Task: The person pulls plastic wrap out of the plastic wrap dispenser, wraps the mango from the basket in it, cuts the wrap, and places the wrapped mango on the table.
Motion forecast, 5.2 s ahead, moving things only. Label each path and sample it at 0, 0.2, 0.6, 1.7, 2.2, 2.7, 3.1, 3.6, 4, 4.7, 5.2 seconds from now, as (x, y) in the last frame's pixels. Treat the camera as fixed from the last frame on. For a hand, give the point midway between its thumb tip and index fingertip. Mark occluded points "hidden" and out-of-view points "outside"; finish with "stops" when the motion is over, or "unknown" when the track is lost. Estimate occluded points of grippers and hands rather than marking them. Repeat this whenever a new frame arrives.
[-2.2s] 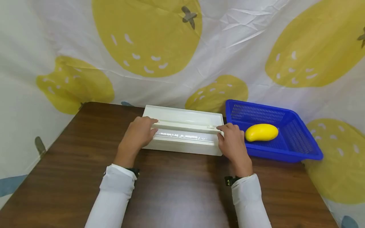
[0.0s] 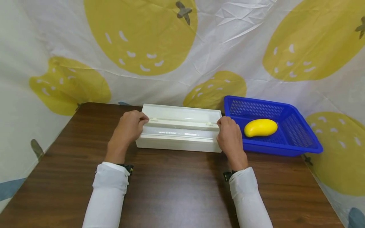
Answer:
clear plastic wrap sheet: (180, 129) (181, 128) (181, 126) (183, 123) (183, 122) (184, 121) (184, 120) (186, 121) (186, 122) (186, 124) (187, 136)
left hand: (148, 120) (147, 120) (145, 117) (141, 113) (140, 110) (139, 107) (137, 106) (136, 106) (132, 106) (128, 109) (125, 120)
right hand: (214, 124) (215, 123) (218, 121) (224, 117) (228, 116) (231, 114) (233, 113) (238, 114) (243, 115) (249, 117) (253, 132)

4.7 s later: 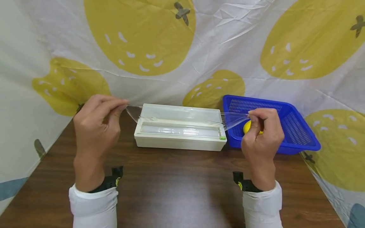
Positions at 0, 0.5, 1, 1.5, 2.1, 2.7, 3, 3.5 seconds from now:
clear plastic wrap sheet: (184, 118) (184, 129) (183, 167) (177, 180) stops
left hand: (127, 103) (124, 113) (131, 178) (140, 209) (134, 211) (141, 202) (153, 178) (158, 177)
right hand: (246, 112) (250, 125) (230, 178) (211, 212) (209, 215) (211, 212) (243, 156) (255, 97)

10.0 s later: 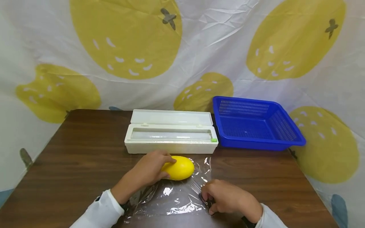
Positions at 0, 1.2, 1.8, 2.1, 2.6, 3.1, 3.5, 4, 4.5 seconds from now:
yellow mango: (176, 168) (176, 168) (174, 168) (173, 169) (169, 168) stops
clear plastic wrap sheet: (170, 189) (162, 185) (162, 184) (161, 184) (157, 182) (157, 182) (161, 181) (169, 174) (171, 171)
left hand: (171, 165) (170, 165) (170, 165) (170, 164) (137, 202) (134, 203) (142, 185) (159, 156) (163, 154)
right hand: (203, 199) (175, 150) (176, 154) (177, 157) stops

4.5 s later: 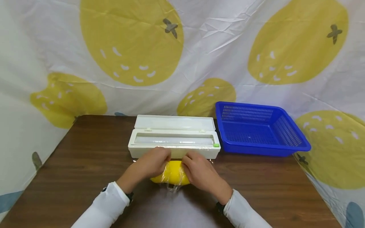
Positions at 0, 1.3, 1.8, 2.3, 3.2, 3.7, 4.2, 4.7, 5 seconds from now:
yellow mango: (172, 172) (174, 172) (172, 172) (172, 173) (177, 168) (174, 164) (174, 163) (176, 163) (178, 163)
clear plastic wrap sheet: (173, 175) (174, 172) (172, 172) (172, 172) (177, 166) (174, 162) (174, 160) (176, 160) (178, 160)
left hand: (166, 158) (167, 169) (165, 168) (166, 166) (169, 167) (166, 160) (167, 159) stops

